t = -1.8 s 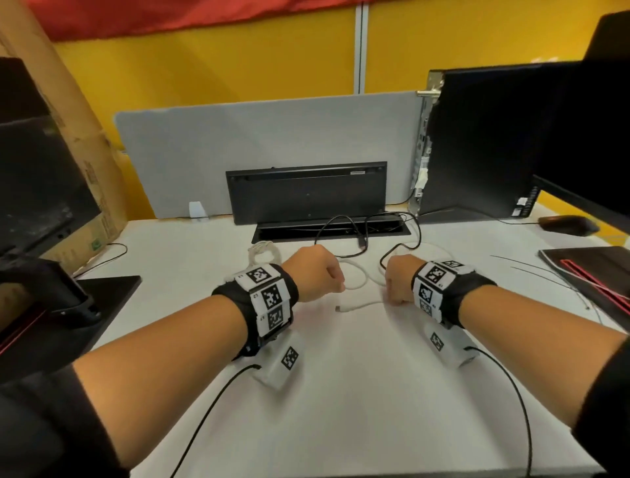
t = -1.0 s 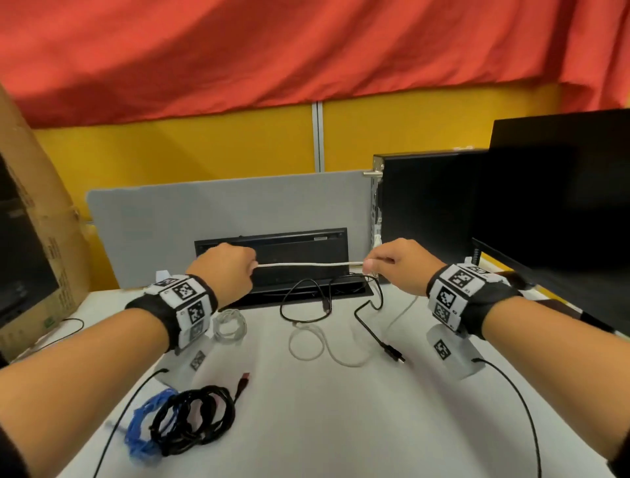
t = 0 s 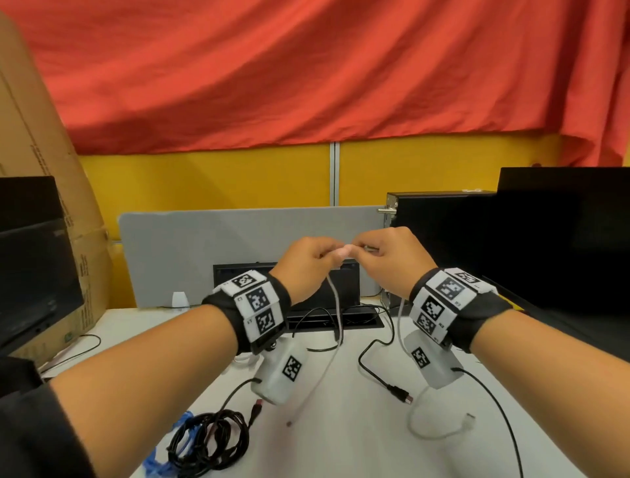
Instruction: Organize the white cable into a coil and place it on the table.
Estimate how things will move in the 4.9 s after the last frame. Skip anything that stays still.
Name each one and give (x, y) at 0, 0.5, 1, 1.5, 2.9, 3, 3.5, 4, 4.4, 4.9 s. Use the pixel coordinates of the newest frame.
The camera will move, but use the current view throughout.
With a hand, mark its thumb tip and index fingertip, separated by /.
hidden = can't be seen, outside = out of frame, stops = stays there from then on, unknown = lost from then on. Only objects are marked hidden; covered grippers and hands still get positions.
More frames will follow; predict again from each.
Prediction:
white cable: (348, 250) (323, 249) (333, 268) (338, 265) (346, 303) (353, 288) (338, 306) (312, 334) (319, 352) (330, 359)
left hand: (347, 246)/(349, 249) (248, 231)/(251, 244) (259, 237)/(264, 251) (331, 257)/(328, 277) (296, 306)/(305, 274) (312, 317)/(324, 291) (328, 316)/(353, 314) (311, 303)/(315, 293) (321, 349)/(337, 348) (323, 333)/(348, 337)
right hand: (347, 243)/(351, 258) (396, 261)/(398, 276) (414, 298)/(423, 310) (345, 257)/(343, 263) (366, 299)/(378, 333) (373, 275)/(374, 307) (367, 291)/(365, 316) (319, 356)/(326, 384) (335, 339)/(343, 356) (348, 328)/(339, 342)

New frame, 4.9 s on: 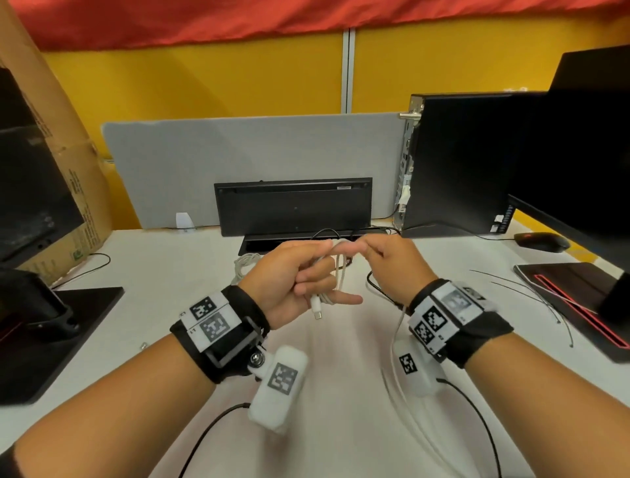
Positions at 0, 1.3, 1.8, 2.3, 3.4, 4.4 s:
white cable: (340, 274) (349, 255) (337, 274) (341, 276) (324, 233) (326, 226)
left hand: (334, 246)/(361, 251) (337, 265)/(335, 297) (324, 256)/(324, 281) (328, 236)/(332, 265) (310, 205)/(309, 228) (299, 192)/(305, 211)
right hand: (360, 244)/(349, 258) (375, 233)/(362, 240) (337, 283)/(328, 239) (343, 257)/(341, 266) (327, 199)/(319, 215) (334, 219)/(329, 224)

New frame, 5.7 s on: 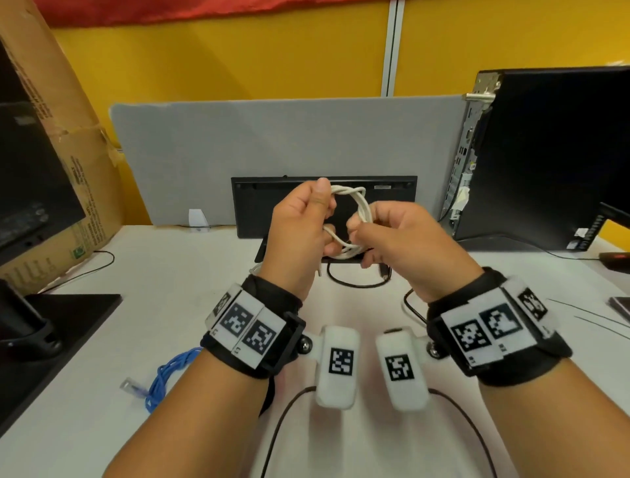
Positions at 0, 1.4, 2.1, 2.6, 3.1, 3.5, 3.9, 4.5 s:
white cable: (354, 217) (341, 210) (350, 212) (365, 230) (356, 243) (346, 233) (341, 230) (349, 228)
left hand: (322, 181)/(334, 208) (295, 187)/(316, 205) (318, 189)/(337, 207) (341, 234)/(352, 211) (356, 210)/(354, 229) (345, 200)/(343, 223) (338, 195)/(334, 218) (326, 200)/(337, 217)
right hand: (352, 233)/(347, 233) (366, 219)/(358, 220) (364, 222)/(367, 204) (380, 211)/(377, 194) (357, 216)/(351, 210) (362, 233)/(360, 221) (367, 222)/(363, 236) (379, 209)/(372, 209)

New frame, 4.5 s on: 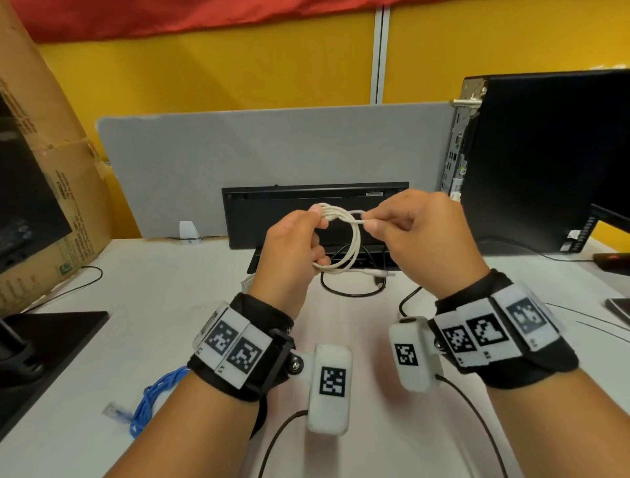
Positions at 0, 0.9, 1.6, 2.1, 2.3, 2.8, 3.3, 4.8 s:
white cable: (340, 238) (354, 236) (343, 233) (339, 231) (337, 228) (343, 224) (344, 217) (349, 227)
left hand: (315, 209)/(327, 227) (329, 226)/(348, 235) (321, 227)/(332, 228) (317, 224)/(323, 217) (314, 224)/(319, 219) (321, 226)/(328, 224) (335, 229)/(346, 231) (332, 234)/(346, 236)
right hand: (369, 218)/(363, 218) (371, 221)/(363, 199) (366, 227)/(380, 211) (364, 223)/(372, 239) (368, 227)/(368, 239) (376, 225)/(372, 225) (378, 218)/(377, 213) (354, 230)/(353, 183)

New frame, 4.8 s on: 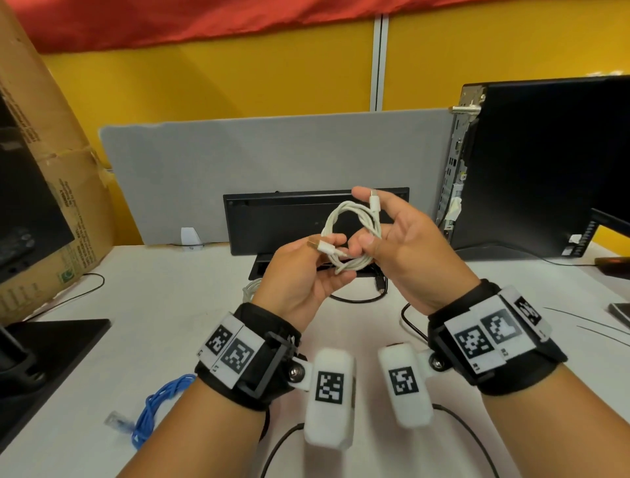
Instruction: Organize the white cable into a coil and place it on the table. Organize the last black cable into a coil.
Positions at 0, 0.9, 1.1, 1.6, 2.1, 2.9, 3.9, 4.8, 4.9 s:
white cable: (350, 235) (342, 227) (337, 226) (347, 228) (301, 285) outside (270, 468) stops
black cable: (381, 291) (381, 291) (381, 291) (381, 291) (381, 291) (381, 291) (417, 305) (584, 158) (586, 162)
left hand: (334, 241)/(347, 243) (328, 235)/(342, 238) (323, 233)/(335, 236) (333, 237)/(340, 240) (288, 260)/(285, 266) (257, 374)/(252, 374) (390, 311)/(404, 287) (466, 171)/(462, 199) (428, 171)/(422, 202)
right hand: (356, 238)/(355, 190) (363, 234)/(344, 232) (345, 246)/(329, 229) (357, 243)/(356, 222) (339, 274)/(339, 271) (304, 413)/(310, 421) (402, 320)/(400, 329) outside outside

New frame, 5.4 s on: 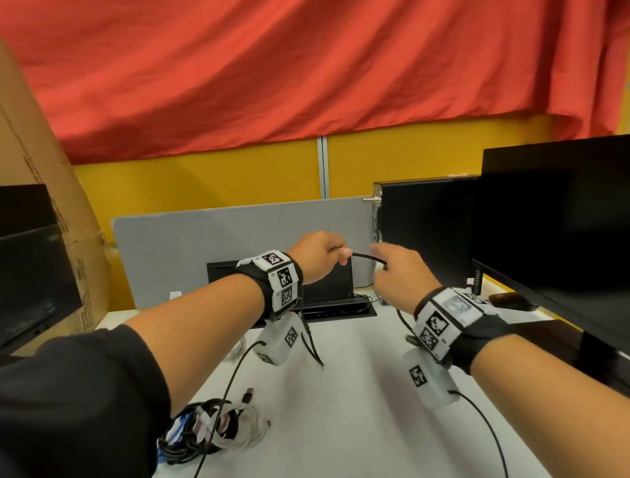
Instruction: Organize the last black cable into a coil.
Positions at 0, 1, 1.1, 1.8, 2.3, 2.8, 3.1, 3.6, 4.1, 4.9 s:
black cable: (367, 256) (353, 255) (341, 259) (350, 261) (362, 386) (344, 277) (354, 293) (335, 289) (310, 302) (292, 307)
left hand: (348, 248)/(344, 264) (320, 253)/(312, 266) (332, 256)/(325, 269) (285, 261)/(282, 277) (322, 263)/(319, 279) (312, 288)/(310, 309) (335, 317)/(333, 336) (326, 281)/(338, 261) (320, 305)/(333, 278) (309, 272)/(315, 262)
right hand: (379, 271)/(367, 268) (374, 275)/(379, 275) (344, 262)/(344, 264) (409, 255)/(408, 265) (325, 265)/(320, 271) (377, 256)/(373, 262) (383, 261)/(382, 269) (355, 300)/(355, 322) (330, 300)/(343, 318) (315, 333)/(320, 357)

